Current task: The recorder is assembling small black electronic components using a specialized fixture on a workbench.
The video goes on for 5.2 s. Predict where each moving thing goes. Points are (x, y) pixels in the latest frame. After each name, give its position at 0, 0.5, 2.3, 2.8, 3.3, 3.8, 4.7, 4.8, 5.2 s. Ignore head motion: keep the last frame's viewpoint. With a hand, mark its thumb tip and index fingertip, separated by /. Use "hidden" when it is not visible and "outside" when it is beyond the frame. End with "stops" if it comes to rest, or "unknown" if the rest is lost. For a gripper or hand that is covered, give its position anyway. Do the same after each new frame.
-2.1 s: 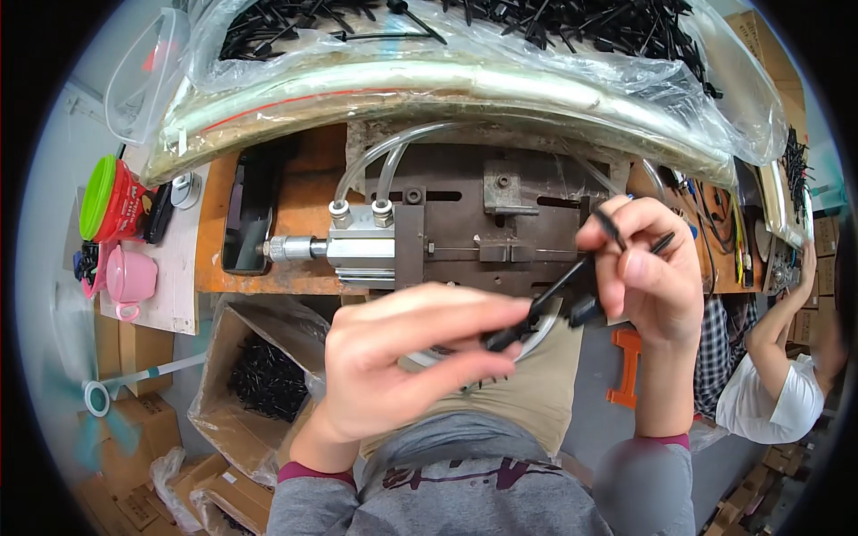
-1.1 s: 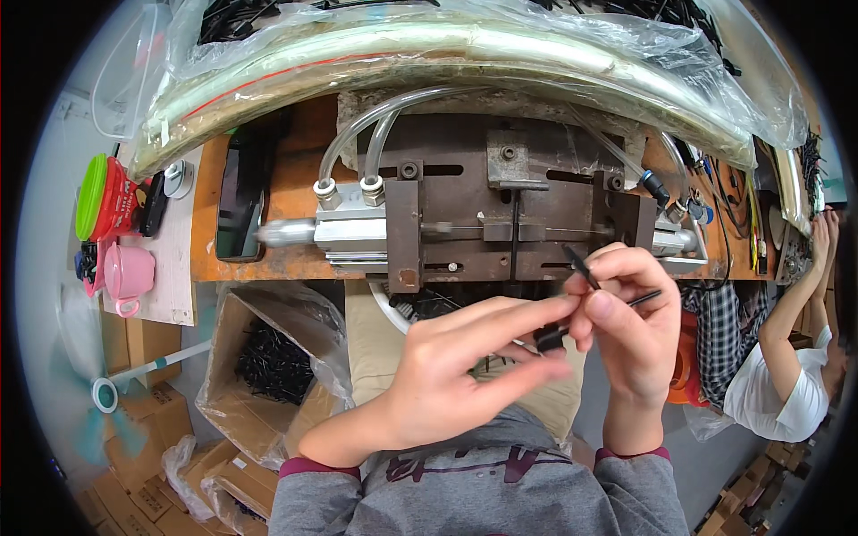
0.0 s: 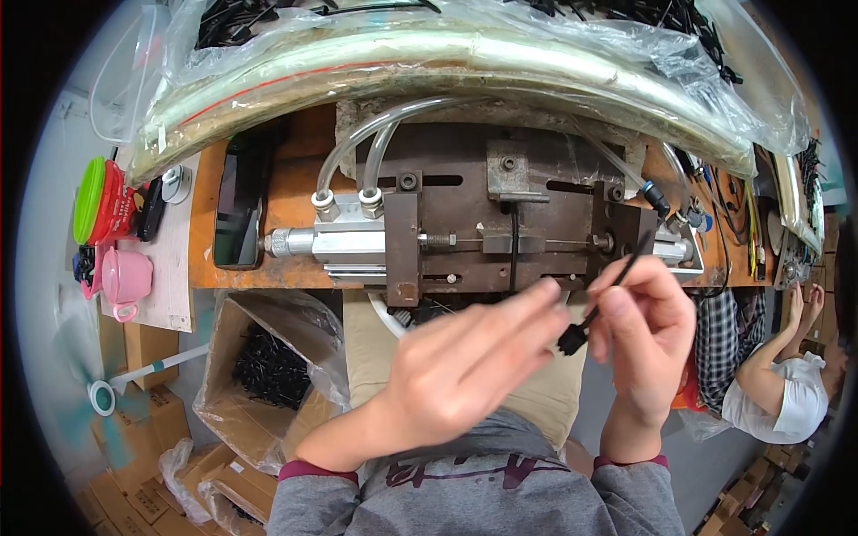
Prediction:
black plastic wand: (606, 295) (512, 231) hidden hidden hidden hidden hidden hidden hidden
black plastic wand: hidden hidden (549, 340) (521, 242) hidden hidden hidden hidden hidden
bunch of black plastic wands: hidden hidden (624, 267) (638, 302) (631, 320) (658, 313) (621, 319) (611, 313) (617, 307)
black plastic wand: hidden hidden hidden (586, 291) (589, 303) (560, 361) (515, 224) (516, 225) (510, 260)
left hand: (529, 350)/(548, 314) (498, 331)/(515, 304) (510, 367)/(528, 316) (488, 329)/(499, 308) (528, 329)/(539, 280) (524, 429)/(534, 371) (506, 320)/(512, 293) (516, 331)/(520, 299) (511, 354)/(514, 322)
right hand: (600, 293)/(603, 285) outside (609, 266)/(591, 254) (642, 293)/(645, 275) (650, 308)/(649, 290) (678, 276)/(656, 265) (597, 318)/(610, 293) (587, 324)/(599, 294) (587, 299)/(604, 281)

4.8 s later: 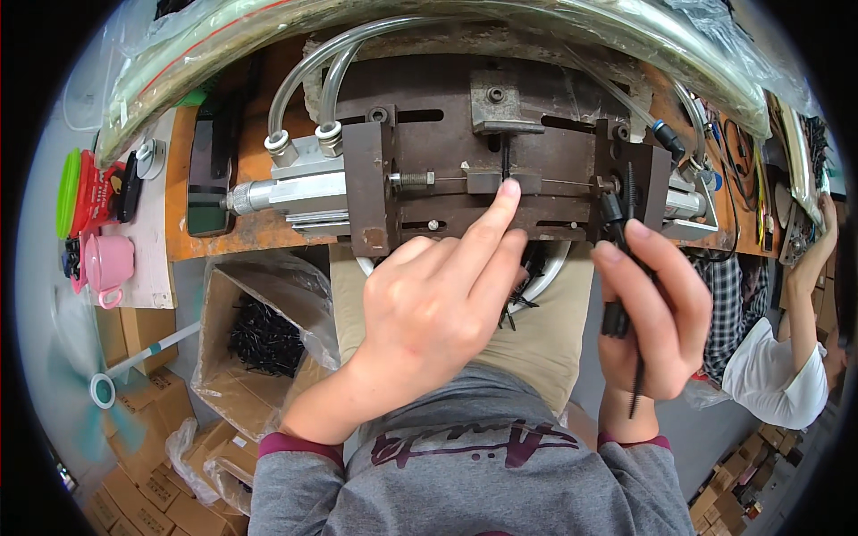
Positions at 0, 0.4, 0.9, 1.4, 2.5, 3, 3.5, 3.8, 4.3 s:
bunch of black plastic wands: (622, 268) (628, 261) (647, 267) (655, 270) hidden hidden hidden hidden hidden
black plastic wand: (507, 162) (500, 202) hidden hidden hidden hidden hidden hidden hidden
black plastic wand: hidden hidden (505, 164) (512, 206) hidden hidden hidden hidden hidden
black plastic wand: hidden hidden hidden (582, 306) (505, 195) hidden hidden hidden hidden
black plastic wand: hidden hidden hidden hidden (622, 265) (509, 211) (503, 166) stops
left hand: (510, 287)/(514, 249) (504, 314)/(506, 275) (494, 274)/(501, 245) (524, 349)/(542, 300) (538, 313)/(552, 267) (497, 297)/(506, 258) (495, 268)/(499, 241) (497, 265)/(501, 238) (512, 288)/(508, 248)
right hand: (593, 280)/(608, 243) (592, 251)/(613, 229) (626, 276)/(635, 258) (624, 271)/(618, 228) (616, 283)/(635, 220) (533, 296)/(533, 285) (530, 303)/(525, 291) (532, 299)/(529, 290) (553, 295)/(543, 291)

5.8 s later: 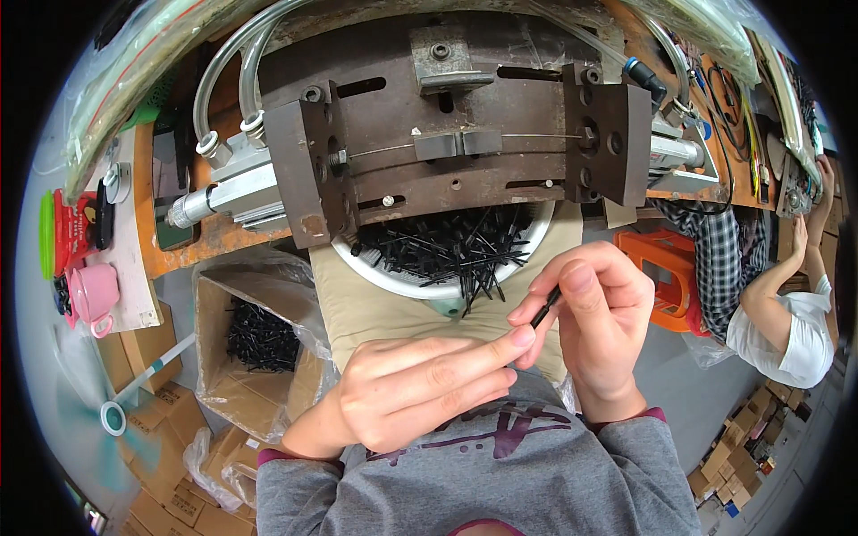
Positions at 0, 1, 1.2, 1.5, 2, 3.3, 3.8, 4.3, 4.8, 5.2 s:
black plastic wand: (542, 312) (457, 131) (457, 126) (457, 139) hidden hidden hidden hidden hidden hidden
round white basket of black parts: (445, 248) (445, 248) (445, 248) (445, 248) (443, 251) (432, 204) (438, 199) (431, 202) stops
left hand: (495, 392)/(506, 366) (471, 248)/(466, 222) (468, 236)/(466, 212) (467, 254)/(449, 226) (319, 250)/(308, 242) (307, 191)/(280, 164) (310, 193)/(285, 160) (305, 198)/(281, 172) stops
right hand: (574, 269)/(540, 279) (528, 288)/(513, 276) (517, 295)/(507, 285) (523, 282)/(512, 253) (448, 245)/(427, 204) (445, 318)/(447, 304) (434, 308)/(443, 302) (433, 302)/(440, 297) stops

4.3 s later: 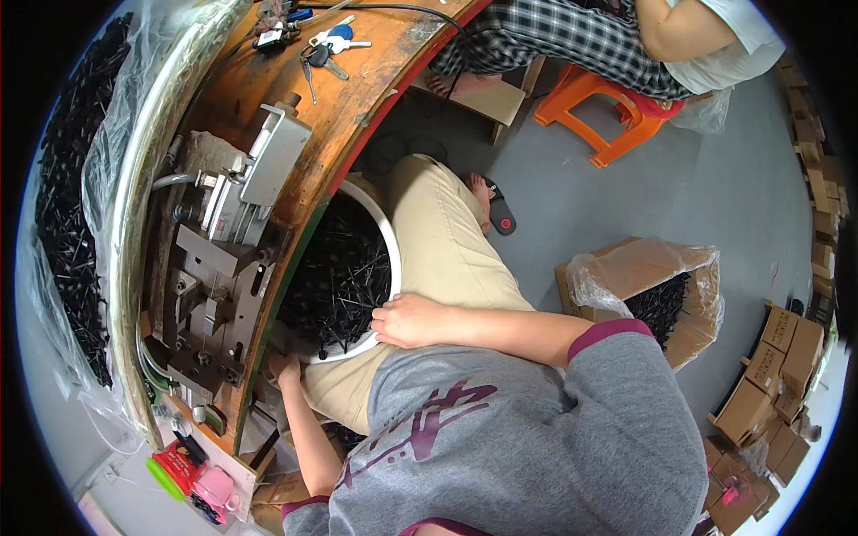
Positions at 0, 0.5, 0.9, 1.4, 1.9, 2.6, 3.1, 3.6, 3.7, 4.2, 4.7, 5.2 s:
round white basket of black parts: (335, 277) (336, 277) (335, 279) (343, 286) (221, 384) stops
black plastic wand: hidden hidden hidden hidden hidden (112, 208) (99, 307) (217, 305) (219, 301) (220, 295) hidden hidden
black plastic wand: hidden hidden hidden hidden hidden hidden (99, 189) (93, 251) (89, 271) (168, 287) (229, 295) (219, 297)
left hand: (290, 338)/(266, 336) (289, 337)/(265, 337) (289, 340)/(265, 336) (303, 343)/(278, 340) (315, 381)/(294, 362) (112, 218)/(105, 203) (114, 316)/(96, 304) (265, 350)/(245, 335) (263, 346)/(248, 331) (265, 342)/(249, 328) (103, 350)/(84, 341) (106, 320)/(94, 312)
right hand: (380, 341)/(387, 332) (383, 337)/(385, 331) (386, 336)/(387, 331) (390, 331)/(396, 327) (231, 326)/(205, 330) (141, 141)/(130, 158) (104, 196)/(101, 178) (100, 254)/(91, 245) (98, 280)/(88, 266) (212, 311)/(174, 311) (280, 327)/(259, 323) (268, 330)/(250, 327)

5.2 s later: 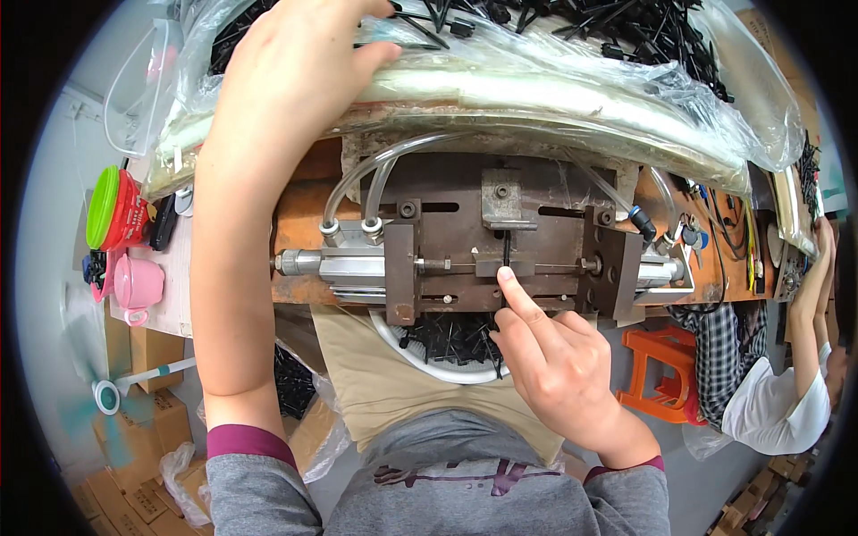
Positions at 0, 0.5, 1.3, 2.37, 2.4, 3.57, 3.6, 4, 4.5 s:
black plastic wand: hidden (388, 40) (517, 284) hidden hidden hidden hidden hidden hidden
black plastic wand: hidden hidden hidden (595, 212) (584, 225) (504, 248) (500, 248) hidden hidden
black plastic wand: hidden hidden (508, 82) (508, 82) (508, 82) (593, 234) (581, 256) (518, 285) (506, 246)
left hand: (381, 42)/(380, 10) (347, 97)/(345, 56) (500, 371)/(506, 345) (506, 341)/(512, 313) (512, 344)/(518, 311) (523, 352)/(523, 295) (527, 357)/(523, 289) (494, 368)/(502, 338) (503, 331)/(505, 310)
right hand: (514, 337)/(514, 321) outside (513, 41)/(535, 28) (580, 174)/(601, 186) (568, 211)/(593, 215) (674, 185)/(648, 181) (660, 195)/(636, 196) (565, 62)/(578, 26) (546, 53)/(543, 23)

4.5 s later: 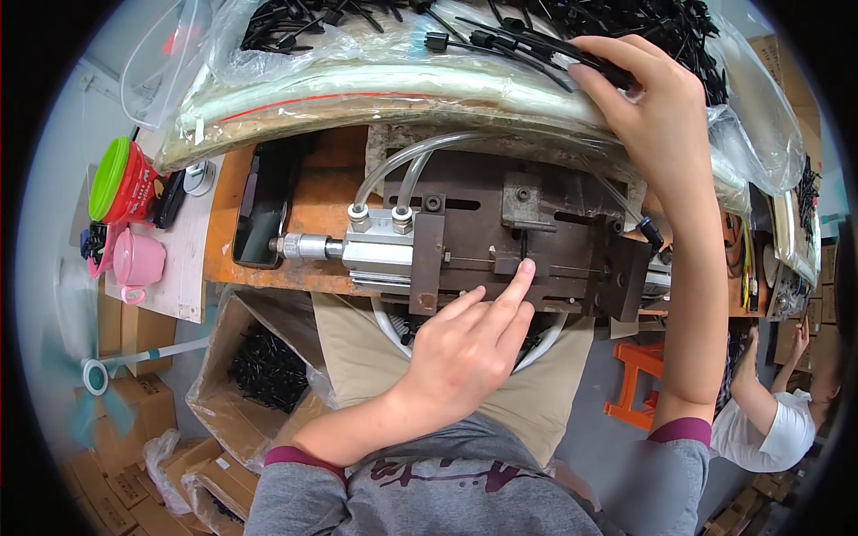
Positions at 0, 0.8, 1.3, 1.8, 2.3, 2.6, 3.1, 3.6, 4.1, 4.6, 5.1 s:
black plastic wand: (570, 56) (550, 269) (615, 282) (606, 288) (547, 291) (525, 253) (529, 271) hidden hidden hidden hidden
black plastic wand: (590, 63) (568, 293) (664, 312) (662, 320) (620, 315) (634, 312) (614, 323) (515, 256) (521, 268) (525, 280) (529, 291)
left hand: (514, 330)/(519, 309) (553, 325)/(558, 294) (509, 344)/(521, 318) (511, 339)/(520, 312) (522, 366)/(541, 334) (510, 340)/(519, 311) (541, 377)/(566, 350) (503, 351)/(508, 323) (495, 317)/(497, 303) (497, 322)/(498, 306) (527, 385)/(528, 343)
right hand: (580, 68)/(579, 38) (556, 322)/(566, 276) (639, 314)/(645, 273) (626, 326)/(641, 282) (591, 338)/(581, 313) (629, 330)/(598, 348) (591, 345)/(560, 314) (618, 143)/(626, 111) (452, 41)/(445, 15) (436, 39)/(421, 35) outside

